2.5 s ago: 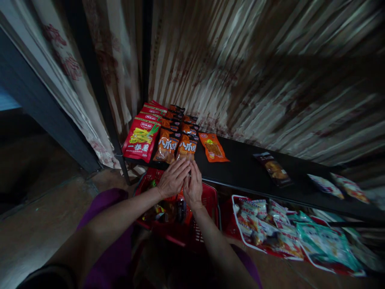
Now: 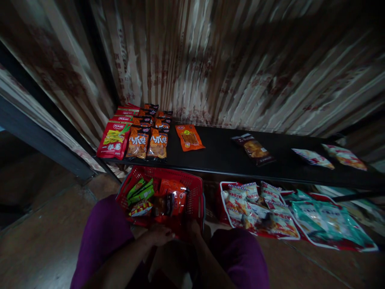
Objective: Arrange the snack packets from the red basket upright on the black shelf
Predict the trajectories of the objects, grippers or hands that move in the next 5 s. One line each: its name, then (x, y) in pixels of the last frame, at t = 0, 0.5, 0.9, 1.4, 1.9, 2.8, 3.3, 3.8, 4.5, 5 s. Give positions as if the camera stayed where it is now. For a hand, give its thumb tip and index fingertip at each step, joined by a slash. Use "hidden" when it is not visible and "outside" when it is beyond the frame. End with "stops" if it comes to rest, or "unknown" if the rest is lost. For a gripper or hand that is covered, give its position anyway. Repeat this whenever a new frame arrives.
orange snack packet: (189, 137) (189, 137) (189, 137) (188, 142) (189, 151) (190, 152) (191, 153) (191, 155) (196, 156) (193, 161)
red plastic shopping basket: hidden (175, 205) (179, 206) (186, 209) stops

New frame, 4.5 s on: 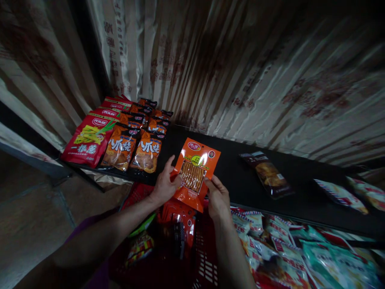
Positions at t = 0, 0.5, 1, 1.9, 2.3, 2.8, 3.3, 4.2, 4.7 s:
orange snack packet: (194, 173) (190, 179) (188, 184) (190, 185) (193, 189) (187, 174) (203, 171) (200, 169) (197, 170)
left hand: (180, 175)/(174, 157) (179, 164)/(177, 169) (179, 161)/(178, 168) (180, 168)/(177, 175) (183, 177)/(179, 182) (176, 166)/(175, 171) (193, 187)/(192, 176) (189, 188)/(190, 178) (185, 180)/(178, 160)
right hand: (203, 178)/(204, 173) (202, 176)/(199, 174) (204, 170)/(199, 173) (210, 170)/(206, 172) (212, 172)/(209, 173) (202, 189)/(200, 186) (207, 195)/(213, 192) (208, 193)/(209, 187) (208, 189)/(207, 185)

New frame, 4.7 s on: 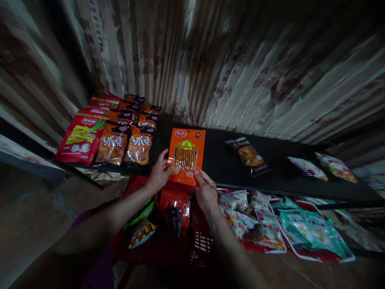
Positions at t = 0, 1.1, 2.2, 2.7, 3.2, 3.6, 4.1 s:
orange snack packet: (186, 157) (173, 152) (176, 172) (183, 176) (185, 175) (181, 167) (179, 162)
left hand: (175, 167)/(168, 150) (167, 156)/(172, 158) (169, 155)/(170, 153) (174, 162)/(174, 160) (176, 168)/(177, 169) (172, 161)/(172, 161) (169, 155)/(169, 155)
right hand: (194, 171)/(194, 169) (169, 184)/(167, 170) (192, 169)/(191, 166) (197, 166)/(198, 164) (201, 165)/(203, 164) (196, 172)/(196, 169) (188, 187)/(190, 174)

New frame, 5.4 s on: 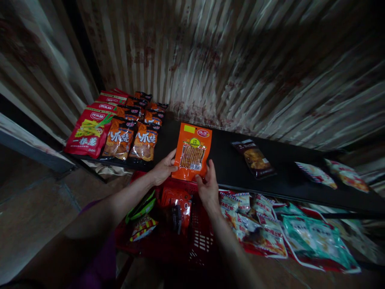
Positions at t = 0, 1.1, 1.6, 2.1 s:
orange snack packet: (192, 153) (196, 155) (191, 157) (189, 161)
left hand: (184, 170)/(181, 148) (187, 171)/(194, 161) (189, 178)/(196, 174) (180, 175)/(189, 176)

